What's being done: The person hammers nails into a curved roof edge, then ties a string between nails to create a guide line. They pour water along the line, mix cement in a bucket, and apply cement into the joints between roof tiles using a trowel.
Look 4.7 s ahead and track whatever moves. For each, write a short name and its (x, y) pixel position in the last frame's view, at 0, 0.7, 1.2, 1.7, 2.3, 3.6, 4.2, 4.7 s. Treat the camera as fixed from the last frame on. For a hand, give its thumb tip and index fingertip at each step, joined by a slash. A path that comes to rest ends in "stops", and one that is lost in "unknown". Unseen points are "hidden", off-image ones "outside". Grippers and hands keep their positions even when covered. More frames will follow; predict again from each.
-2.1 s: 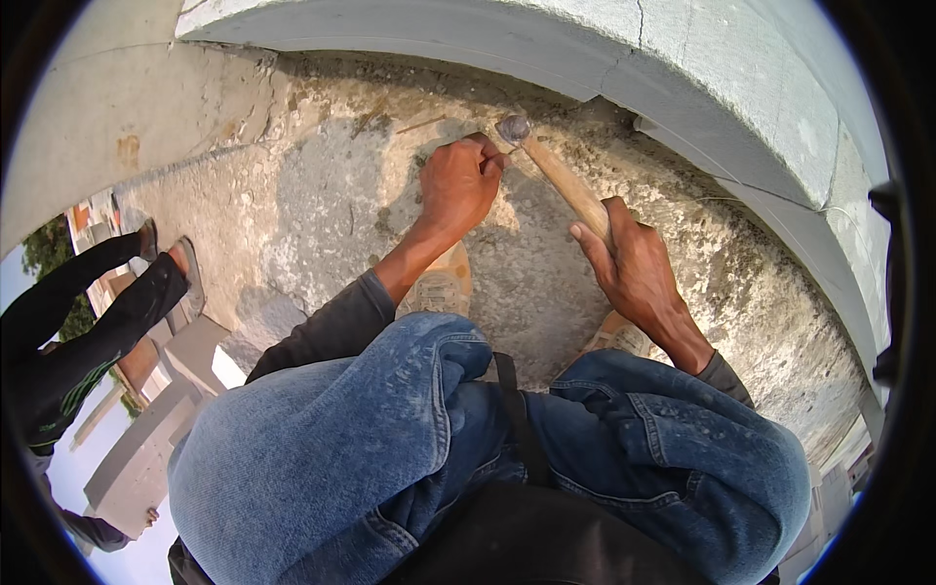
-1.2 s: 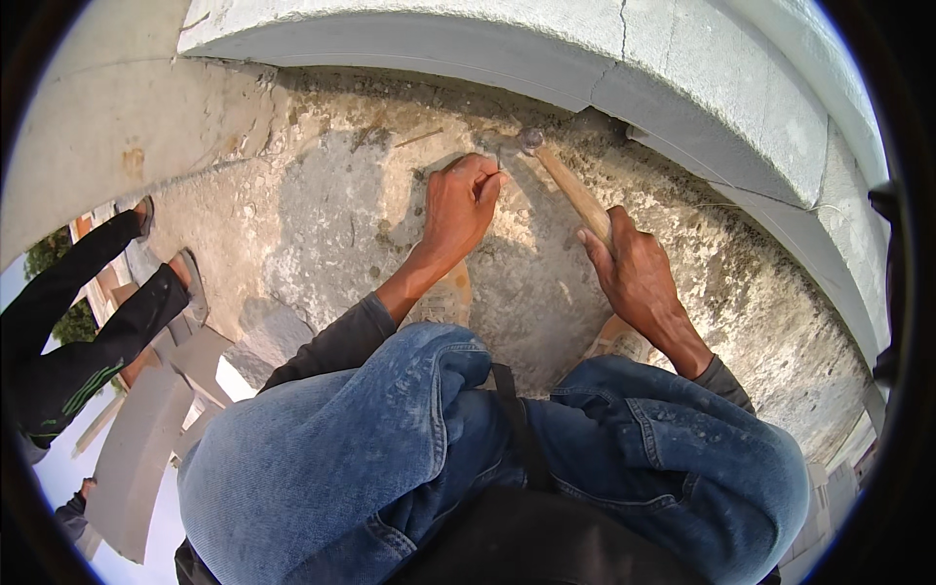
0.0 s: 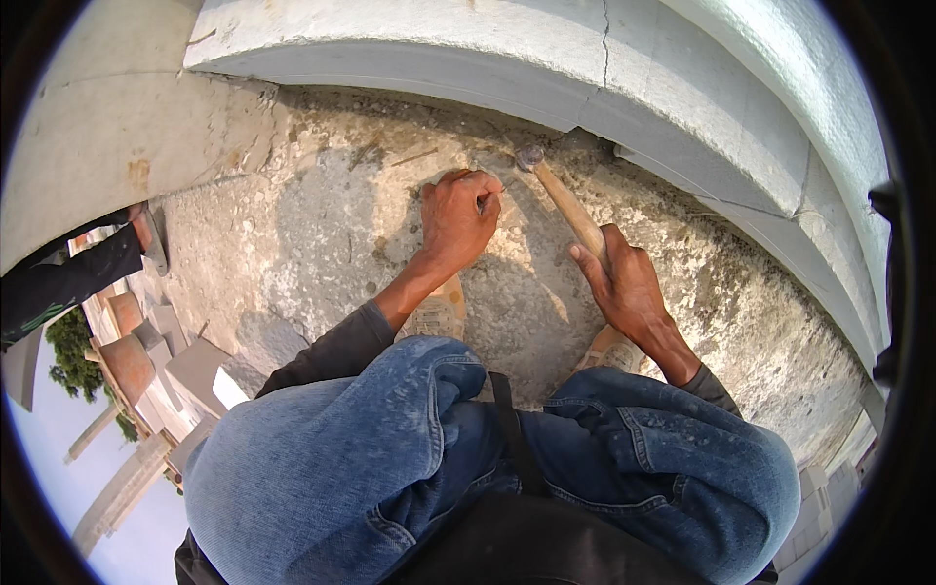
wooden-handled ball-peen hammer: (570, 209) (559, 218) (559, 220) (588, 218) (552, 308) (564, 299) (593, 281) (120, 20)
thin white string: (709, 200) (703, 212) (701, 198) (705, 201) (671, 210) (171, 8) (137, 13) (104, 37)
right hand: (576, 251)/(598, 252) (566, 259)/(587, 253) (570, 250)/(596, 239) (589, 258)/(611, 251) (565, 338)/(584, 324) (574, 332)/(593, 313) (604, 312)/(621, 288) (134, 149)/(169, 46)

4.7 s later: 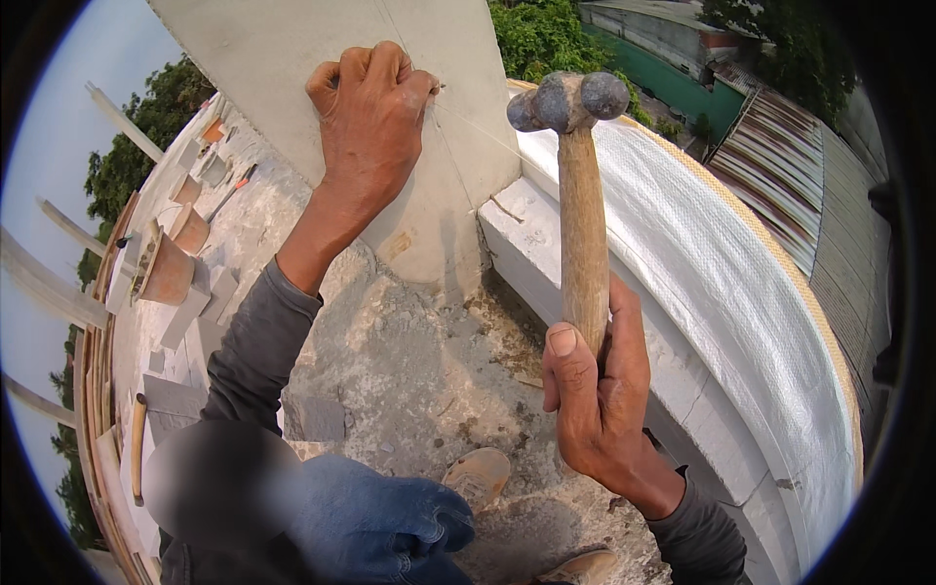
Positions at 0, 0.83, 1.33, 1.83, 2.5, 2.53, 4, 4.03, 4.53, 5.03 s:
wooden-handled ball-peen hammer: (582, 234) (480, 171) (497, 174) (488, 172) (485, 190) (494, 193) (438, 330) (437, 331) (450, 359) outside
small steel nail: (439, 88) (429, 92) (431, 100) (426, 101) (424, 100) (424, 100) (415, 98) (412, 97) hidden hidden
thin white string: (490, 137) (441, 129) (458, 125) (445, 132) (504, 171) (506, 175) (533, 222) (556, 254) hidden hidden
left hand: (421, 96)/(426, 89) (415, 107)/(409, 99) (420, 111)/(411, 107) (415, 111)/(406, 106) (412, 112)/(405, 105) (412, 113)/(407, 103) (406, 105)/(405, 94) (399, 104)/(399, 90) unknown
right hand: (561, 338)/(574, 277) (458, 240)/(490, 192) (468, 246)/(503, 199) (467, 254)/(501, 206) (466, 259)/(498, 217) (471, 268)/(503, 226) (439, 388)/(454, 353) (436, 387)/(452, 353) (462, 413)/(482, 382) outside

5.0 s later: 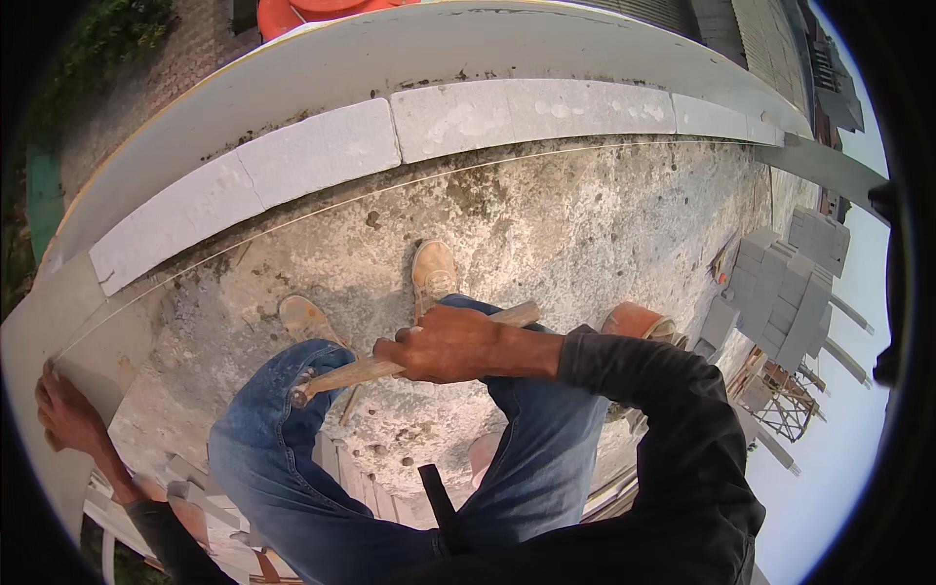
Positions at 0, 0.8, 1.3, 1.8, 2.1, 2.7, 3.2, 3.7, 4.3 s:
wooden-handled ball-peen hammer: (383, 366) (172, 435) (152, 422) (107, 433) (104, 424) (102, 422) (96, 420) (117, 432) (249, 498)
thin white string: hidden (193, 268) (310, 217) (211, 254) (196, 259) (194, 266) (195, 264) (200, 261) hidden
right hand: (401, 372)/(386, 348) (172, 483)/(187, 450) (130, 473)/(141, 450) (93, 463)/(108, 451) (93, 455)/(108, 442) (97, 450)/(110, 444) (95, 451)/(111, 447) (97, 448)/(116, 445) (240, 521)/(265, 518)

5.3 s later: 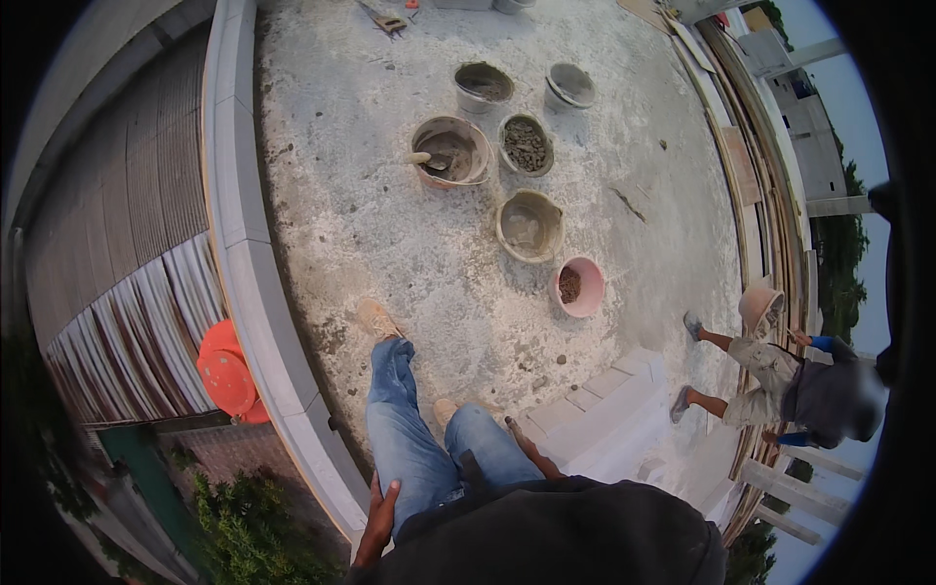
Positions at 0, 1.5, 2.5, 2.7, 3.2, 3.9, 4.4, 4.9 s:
wooden-handled ball-peen hammer: (521, 439) (468, 242) (418, 46) (410, 19) outside (317, 0) stops
left hand: (393, 480)/(380, 470) (301, 191)/(280, 206) (280, 59)/(261, 77) (282, 12)/(273, 18) outside outside outside outside
right hand: (512, 459)/(521, 455) (453, 254)/(457, 252) (409, 73)/(413, 80) (404, 26)/(408, 30) outside outside stops

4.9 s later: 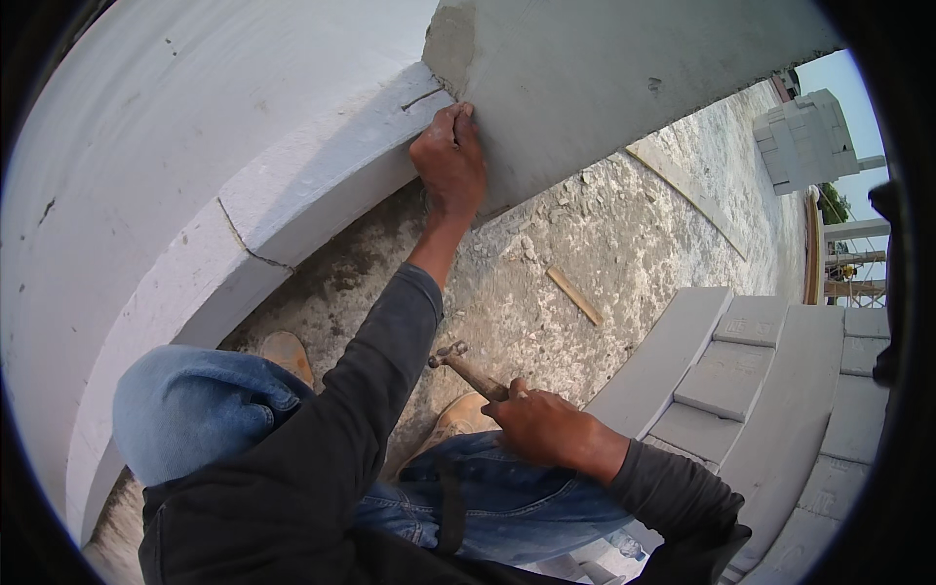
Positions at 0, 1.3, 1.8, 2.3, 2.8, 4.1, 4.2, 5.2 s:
wooden-handled ball-peen hammer: (484, 385) (471, 373) (463, 375) (461, 374) (480, 362) (498, 290) stops
dark steel nail: hidden hidden hidden hidden outside outside outside (594, 7)
thin white string: hidden (345, 228) (345, 230) (447, 27) outside (407, 100) (392, 108) (369, 147)
left hand: (468, 109)/(467, 108) (465, 113)/(463, 127) (483, 130)/(478, 137) (516, 40)/(516, 28) outside (509, 98)/(518, 91) (478, 33)/(493, 40) (546, 15)/outside
right hand: (507, 434)/(491, 409) (492, 431)/(477, 401) (483, 431)/(469, 403) (484, 432)/(470, 400) (494, 416)/(488, 386) (600, 22)/(596, 41) (587, 22)/(586, 42) (587, 36)/(585, 51)

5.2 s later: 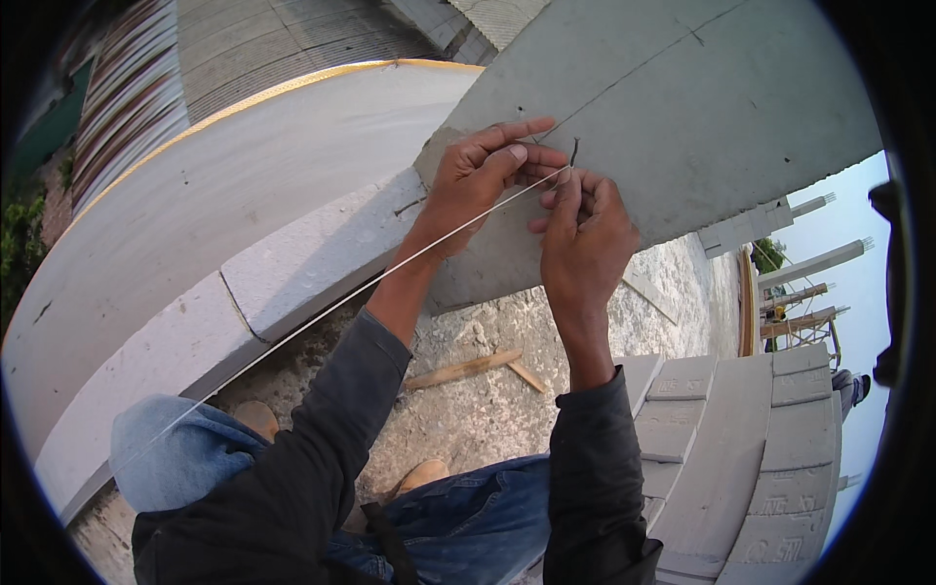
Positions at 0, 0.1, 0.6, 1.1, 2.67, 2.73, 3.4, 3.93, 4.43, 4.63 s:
dark steel nail: (573, 152) (560, 150) (529, 149) (537, 157) (538, 175) (538, 176) (537, 181) (528, 177) (541, 182) (541, 183)
thin white string: (395, 269) (403, 245) (385, 224) (392, 221) (398, 246) (398, 243) (397, 247) (394, 242) (402, 244) (402, 248)
left hand: (538, 162)/(548, 132) (528, 175)/(533, 127) (515, 160)/(522, 153) (521, 161)/(529, 161) (531, 165)/(539, 165) (530, 163)/(539, 166) (534, 166)/(543, 173) (533, 162)/(544, 170) (539, 169)/(557, 179) (539, 172)/(556, 179)
right hand: (564, 179)/(559, 188) (559, 173)/(555, 184) (528, 168)/(524, 176) (541, 178)/(522, 185) (536, 186)/(536, 192) (536, 188)/(535, 192) (528, 198)/(510, 204) (569, 210)/(540, 231) (552, 205)/(537, 198) (550, 200)/(532, 202)

